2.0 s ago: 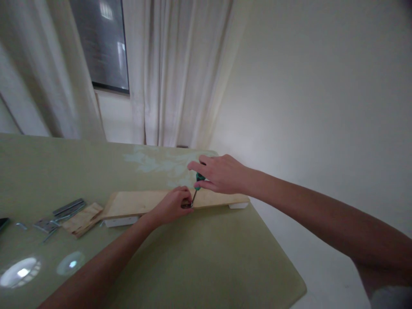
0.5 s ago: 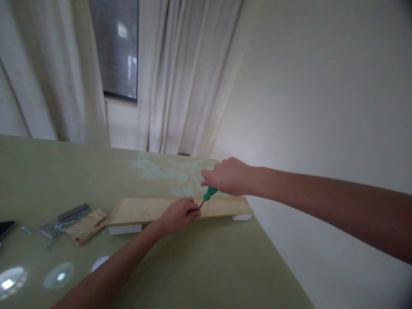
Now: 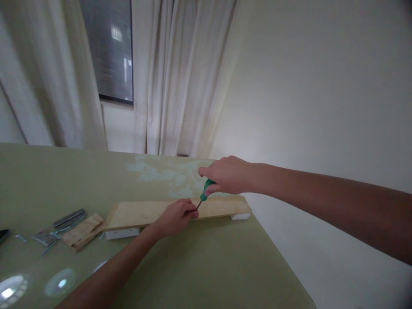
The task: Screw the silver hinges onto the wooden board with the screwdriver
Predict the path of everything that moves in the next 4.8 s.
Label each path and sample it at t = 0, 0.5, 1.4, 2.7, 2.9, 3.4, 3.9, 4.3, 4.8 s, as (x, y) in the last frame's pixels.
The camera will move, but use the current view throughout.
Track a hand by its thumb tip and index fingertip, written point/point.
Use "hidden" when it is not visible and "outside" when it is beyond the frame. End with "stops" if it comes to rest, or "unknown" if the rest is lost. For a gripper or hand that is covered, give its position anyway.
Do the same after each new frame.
right hand: (206, 190)/(205, 180) (202, 195)/(203, 183) (195, 185)/(209, 183) (195, 192)/(202, 183) (200, 196)/(198, 196) (204, 193)/(208, 194) (201, 198)/(208, 194) (202, 197)/(212, 195) (201, 199)/(207, 193)

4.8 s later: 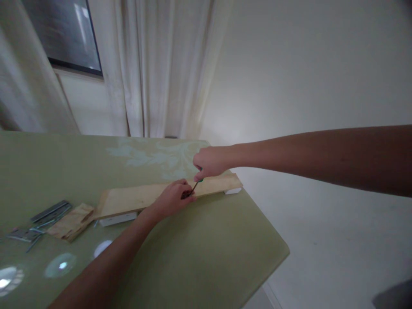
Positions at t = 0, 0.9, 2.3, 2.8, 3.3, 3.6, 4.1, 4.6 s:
green-handled screwdriver: (200, 178) (198, 181) (205, 179) (199, 174) (198, 173) (198, 169) (202, 173) (205, 173)
right hand: (198, 180)/(204, 174) (200, 181)/(197, 179) (206, 182)/(210, 178) (194, 177)/(193, 167) (192, 171)/(184, 158) (192, 170)/(183, 157) (200, 169)/(190, 158) (200, 166)/(195, 159)

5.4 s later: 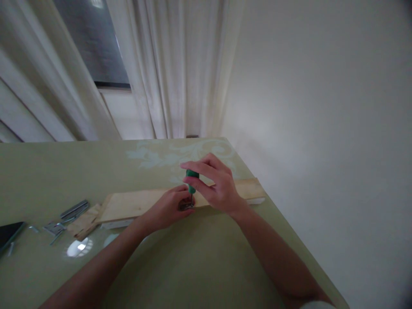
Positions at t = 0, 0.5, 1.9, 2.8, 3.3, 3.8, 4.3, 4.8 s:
green-handled screwdriver: (192, 184) (196, 184) (191, 183) (195, 183) (198, 184) (184, 181) (186, 180) (184, 188)
left hand: (192, 208)/(191, 207) (193, 208)/(191, 207) (193, 207)/(191, 207) (192, 208)/(190, 206) (193, 209)/(192, 205) (178, 211)/(186, 197) stops
right hand: (189, 177)/(181, 165) (188, 180)/(187, 166) (189, 183)/(174, 167) (194, 184)/(186, 167) (200, 183)/(201, 164) (179, 176)/(182, 160) (181, 178)/(181, 160) (178, 184)/(179, 172)

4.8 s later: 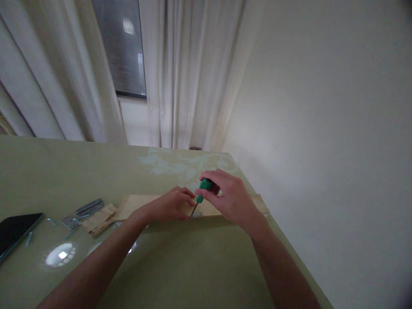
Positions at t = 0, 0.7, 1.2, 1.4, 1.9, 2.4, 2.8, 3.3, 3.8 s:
green-handled screwdriver: (202, 194) (231, 211) (231, 210) (234, 208) (232, 214) (229, 212) (232, 211) (236, 211) (239, 217)
left hand: (186, 218)/(196, 206) (188, 219)/(195, 205) (188, 218)/(195, 204) (187, 219)/(194, 204) (185, 218)/(194, 204) (185, 218)/(195, 204) (190, 220)/(196, 211) (187, 221)/(206, 207) (187, 217)/(203, 211)
right hand: (197, 189)/(198, 179) (241, 203)/(243, 199) (246, 211)/(246, 206) (249, 210)/(249, 206) (247, 211)/(246, 208) (245, 212)/(244, 208) (249, 210)/(248, 207) (253, 210)/(252, 207) (255, 209)/(254, 209)

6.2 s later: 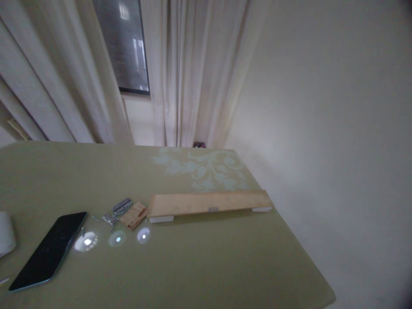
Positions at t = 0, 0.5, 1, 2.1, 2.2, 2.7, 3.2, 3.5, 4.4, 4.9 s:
green-handled screwdriver: hidden hidden outside (226, 191) (225, 193) (224, 195) (221, 196) (218, 195) (220, 198) (224, 199)

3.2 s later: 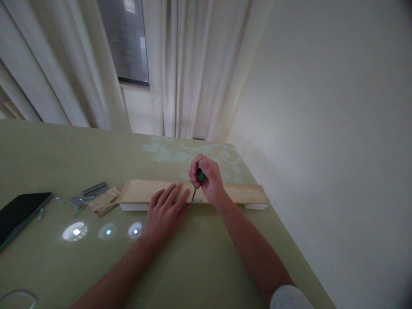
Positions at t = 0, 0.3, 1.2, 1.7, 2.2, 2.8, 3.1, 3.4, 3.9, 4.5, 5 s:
right hand: (198, 159)/(195, 173) (201, 159)/(192, 167) (201, 166)/(192, 174) (204, 164)/(203, 177) (191, 155)/(195, 165) (180, 169)/(189, 176) (188, 160)/(201, 160) (193, 171)/(195, 165) (192, 170)/(197, 169) (191, 171)/(197, 168) (189, 178)/(189, 167)

